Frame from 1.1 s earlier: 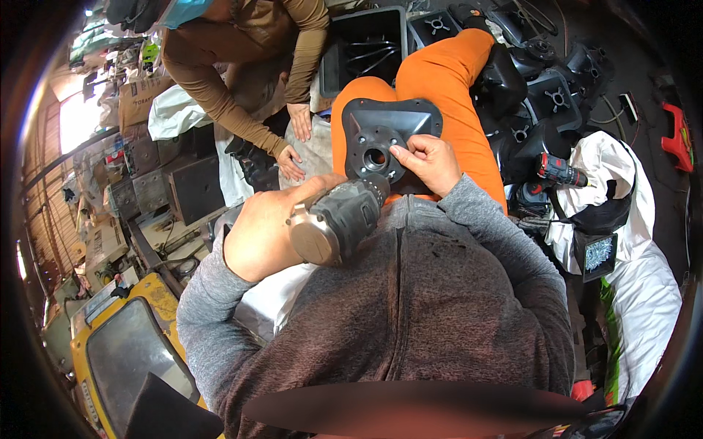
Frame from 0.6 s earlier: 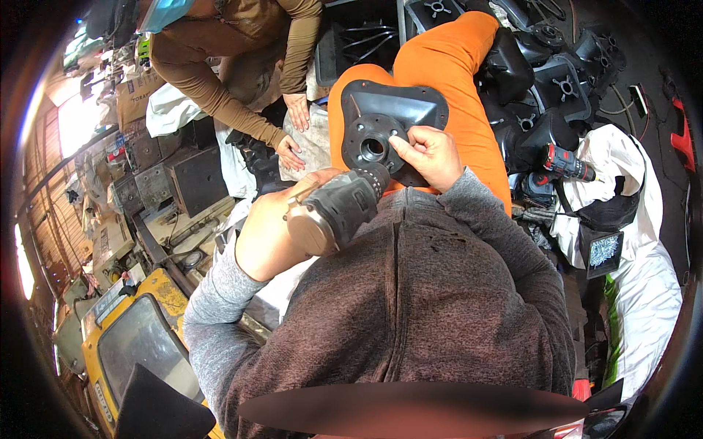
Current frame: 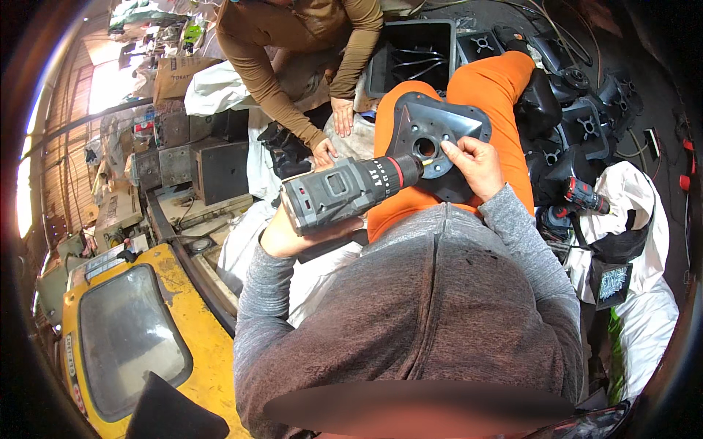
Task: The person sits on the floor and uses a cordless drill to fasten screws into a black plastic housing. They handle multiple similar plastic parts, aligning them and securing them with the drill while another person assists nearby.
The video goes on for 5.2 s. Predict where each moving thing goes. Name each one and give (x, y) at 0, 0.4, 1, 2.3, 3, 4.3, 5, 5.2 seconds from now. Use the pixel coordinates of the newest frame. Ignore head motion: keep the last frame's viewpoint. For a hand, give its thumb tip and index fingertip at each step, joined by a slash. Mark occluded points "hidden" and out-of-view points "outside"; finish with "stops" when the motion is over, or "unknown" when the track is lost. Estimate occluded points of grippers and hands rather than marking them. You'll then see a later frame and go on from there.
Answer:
gray cordless drill: (343, 191) (359, 205) (380, 208) (388, 210) (393, 209) (275, 198) (281, 193) (307, 191)
black plastic horn housing: (435, 140) (434, 143) (433, 141) (433, 142) (434, 142) (425, 143) (430, 126) (443, 131)
left hand: (355, 226)/(355, 187) (350, 233)/(356, 201) (357, 215)/(380, 177) (348, 216)/(403, 149) (368, 225)/(408, 164) (286, 233)/(275, 174) (300, 224)/(287, 168) (322, 225)/(310, 172)
right hand: (443, 147)/(459, 166) (442, 148)/(460, 167) (439, 150)/(460, 168) (439, 151)/(462, 168) (439, 151)/(463, 168) (449, 113)/(449, 139) (460, 115)/(453, 141) (454, 139)/(455, 159)

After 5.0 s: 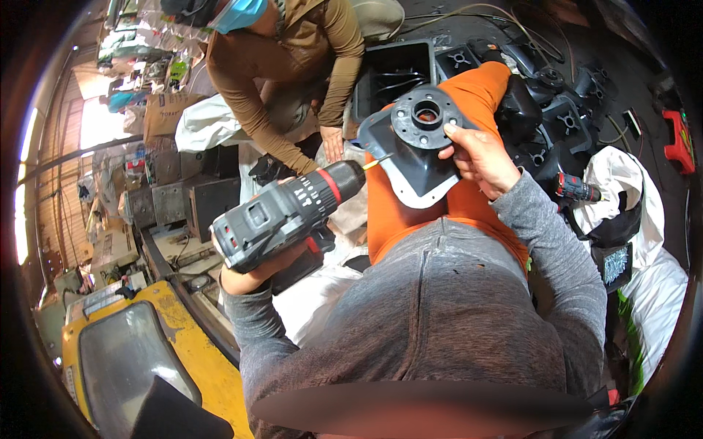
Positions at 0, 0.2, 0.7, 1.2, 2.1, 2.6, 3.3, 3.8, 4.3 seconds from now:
gray cordless drill: (281, 217) (307, 214) (362, 237) (375, 251) (372, 255) (372, 243) (379, 250) (377, 236) (378, 237)
left hand: (302, 247)/(285, 192) (325, 247)/(309, 194) (366, 253)/(370, 191) (376, 249)/(377, 182) (373, 251)/(350, 171) (388, 256)/(343, 169) (383, 259)/(357, 174) (378, 258)/(364, 185) (377, 259)/(382, 219)
right hand: (447, 127)/(443, 153) (444, 151)/(446, 171) (421, 248)/(394, 186) (424, 255)/(400, 214) (419, 260)/(398, 222) (420, 250)/(403, 212) (422, 260)/(400, 220) (450, 189)/(429, 162) (494, 184)/(488, 177)

